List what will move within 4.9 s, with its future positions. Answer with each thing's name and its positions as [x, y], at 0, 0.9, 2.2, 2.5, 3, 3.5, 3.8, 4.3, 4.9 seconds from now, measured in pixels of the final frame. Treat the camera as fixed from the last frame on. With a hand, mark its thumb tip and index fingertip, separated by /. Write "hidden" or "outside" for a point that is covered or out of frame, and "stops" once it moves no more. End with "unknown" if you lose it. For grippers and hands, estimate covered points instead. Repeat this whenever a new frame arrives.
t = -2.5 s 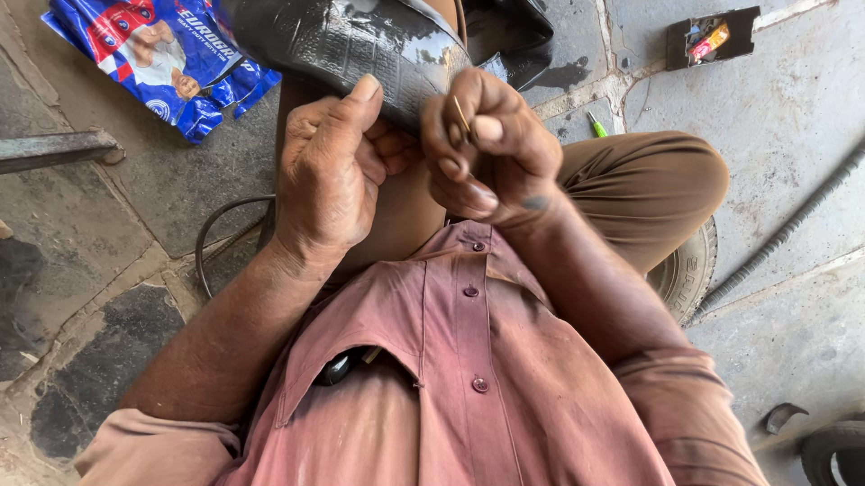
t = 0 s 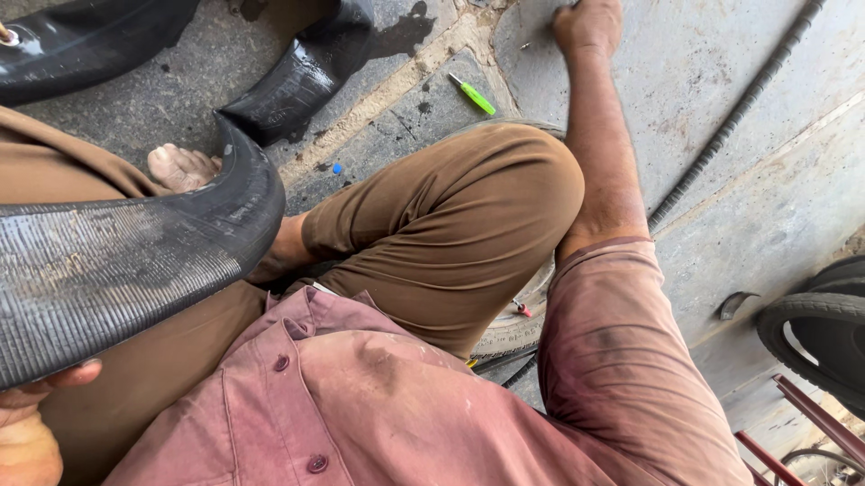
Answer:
black rubber inner tube: [128, 270] [118, 245] outside outside outside outside outside outside outside
flat metal file: hidden hidden [441, 293] [423, 278] [85, 229] [23, 288] [93, 292] [61, 268] [148, 312]
left hand: [22, 310]/[103, 345] [14, 311]/[91, 333] outside outside outside [29, 335]/outside outside outside outside

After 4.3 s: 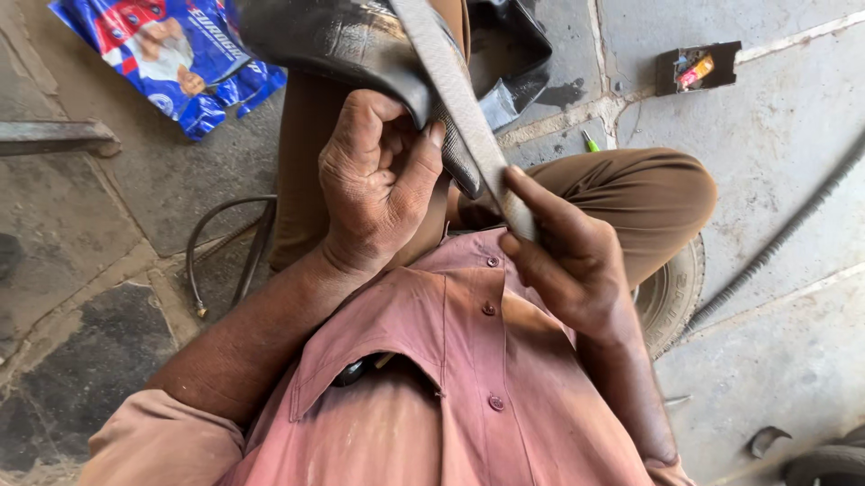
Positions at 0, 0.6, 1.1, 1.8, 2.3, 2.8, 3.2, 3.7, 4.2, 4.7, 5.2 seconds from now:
flat metal file: [462, 111] [483, 164] [464, 131] [489, 157] [475, 144] [461, 111] [458, 108] [462, 98] [491, 126] [499, 167] [484, 162]
right hand: [515, 255]/[521, 184] [524, 275]/[525, 206] [512, 260]/[513, 195] [516, 256]/[520, 193] [517, 262]/[516, 193] [520, 250]/[524, 181] [523, 252]/[529, 184] [523, 252]/[527, 179] [533, 258]/[535, 189] [531, 269]/[532, 206] [525, 276]/[526, 206]

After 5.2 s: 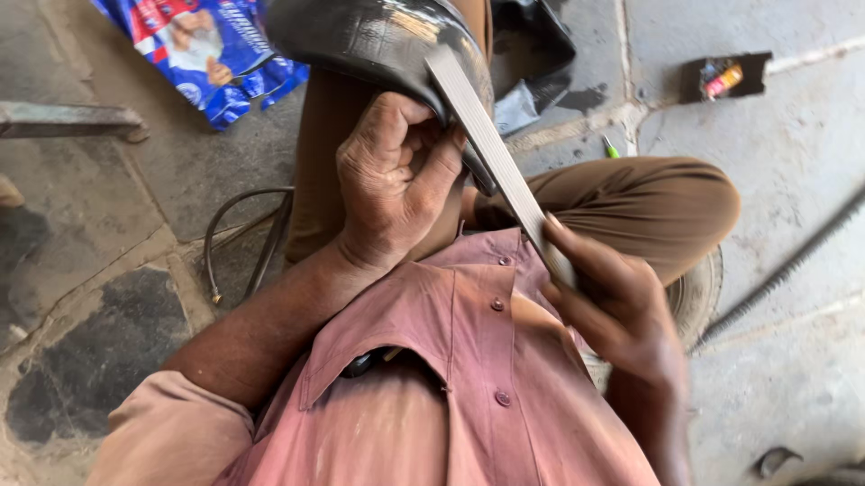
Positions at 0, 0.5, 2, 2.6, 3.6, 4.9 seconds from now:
flat metal file: [497, 162] [480, 120] [514, 164] [485, 112] [510, 150] [497, 164]
left hand: [461, 136]/[445, 124] [459, 127]/[444, 121] [462, 130]/[449, 115] [461, 127]/[450, 106] [449, 126]/[427, 113] [452, 131]/[431, 115]
right hand: [535, 276]/[538, 207] [539, 262]/[546, 194] [551, 271]/[556, 209] [538, 248]/[549, 181] [548, 263]/[553, 195] [537, 269]/[542, 204]

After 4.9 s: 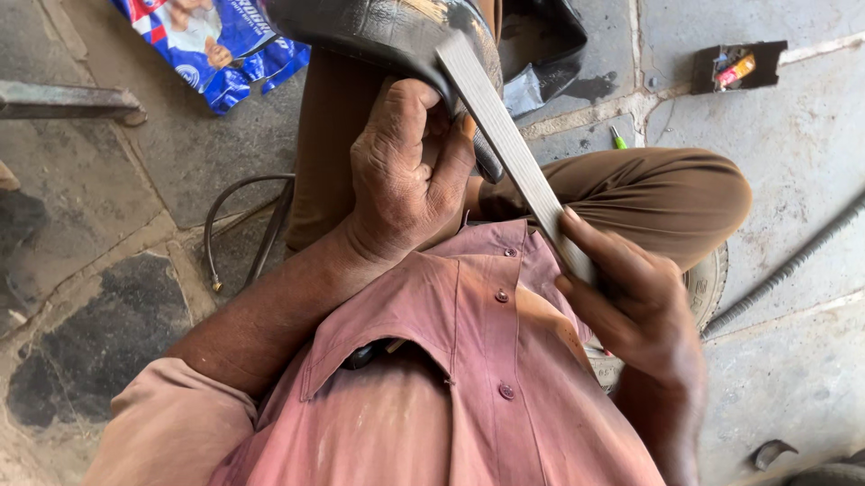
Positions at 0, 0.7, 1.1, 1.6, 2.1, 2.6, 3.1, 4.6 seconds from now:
black rubber inner tube: [389, 30] [388, 35] [389, 28] [388, 9] [393, 11] [377, 6] [386, 10] [411, 16]
flat metal file: [514, 155] [521, 133] [517, 117] [523, 153] [512, 146] [487, 102] [497, 107] [524, 153]
left hand: [469, 118]/[448, 101] [473, 113]/[434, 92] [472, 110]/[435, 88] [476, 111]/[448, 86] [483, 116]/[458, 104] [483, 113]/[457, 94] [487, 111]/[456, 97] [498, 122]/[476, 103]
right hand: [549, 267]/[559, 199] [561, 263]/[569, 192] [561, 261]/[573, 193] [562, 274]/[568, 203] [555, 271]/[568, 201] [550, 251]/[562, 181] [559, 260]/[571, 191] [562, 278]/[569, 207]

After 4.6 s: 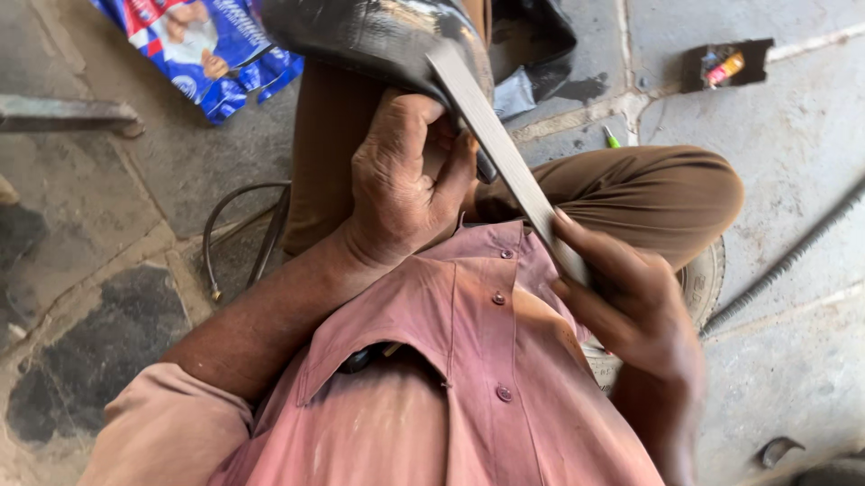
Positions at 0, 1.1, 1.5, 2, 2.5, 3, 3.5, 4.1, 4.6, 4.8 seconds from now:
flat metal file: [504, 158] [502, 134] [487, 118] [520, 136] [516, 162] [502, 149] [488, 118] [493, 126] [508, 155] [482, 121]
left hand: [471, 129]/[447, 113] [472, 126]/[448, 120] [467, 123]/[446, 119] [467, 123]/[436, 109] [465, 125]/[442, 109] [458, 126]/[441, 108] [454, 127]/[441, 99] [446, 132]/[429, 103] [446, 128]/[429, 110] [441, 127]/[428, 101]
right hand: [548, 278]/[551, 208] [558, 269]/[561, 201] [557, 264]/[564, 202] [561, 266]/[565, 196] [560, 276]/[561, 212] [545, 269]/[546, 201] [544, 252]/[548, 183] [544, 255]/[546, 185] [551, 267]/[551, 199] [542, 250]/[547, 179]

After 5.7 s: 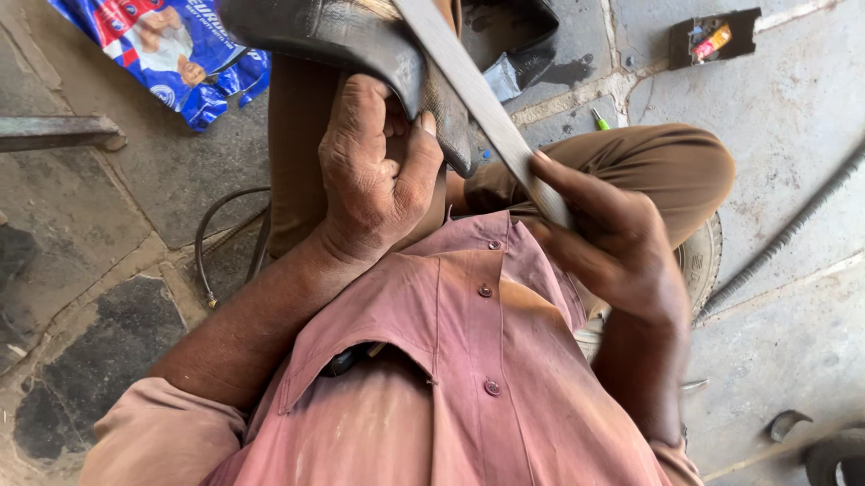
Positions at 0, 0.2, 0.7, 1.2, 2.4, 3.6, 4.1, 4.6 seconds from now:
black rubber inner tube: [354, 30] [355, 33] [352, 38] [350, 37] [339, 33] [412, 98] [377, 51] [401, 35]
flat metal file: [477, 101] [485, 138] [465, 113] [465, 109] [460, 106] [535, 280] stops
left hand: [427, 115]/[410, 87] [432, 119]/[415, 101] [435, 123]/[425, 110] [435, 120]/[423, 113] [433, 117]/[415, 102] [344, 81]/[370, 120] [281, 63]/[332, 58] [336, 46]/[344, 80]
right hand: [544, 240]/[546, 168] [530, 249]/[531, 177] [537, 257]/[541, 193] [537, 253]/[537, 186] [523, 241]/[523, 167] [546, 205]/[549, 166] [460, 130]/[467, 79] [430, 134]/[471, 80]

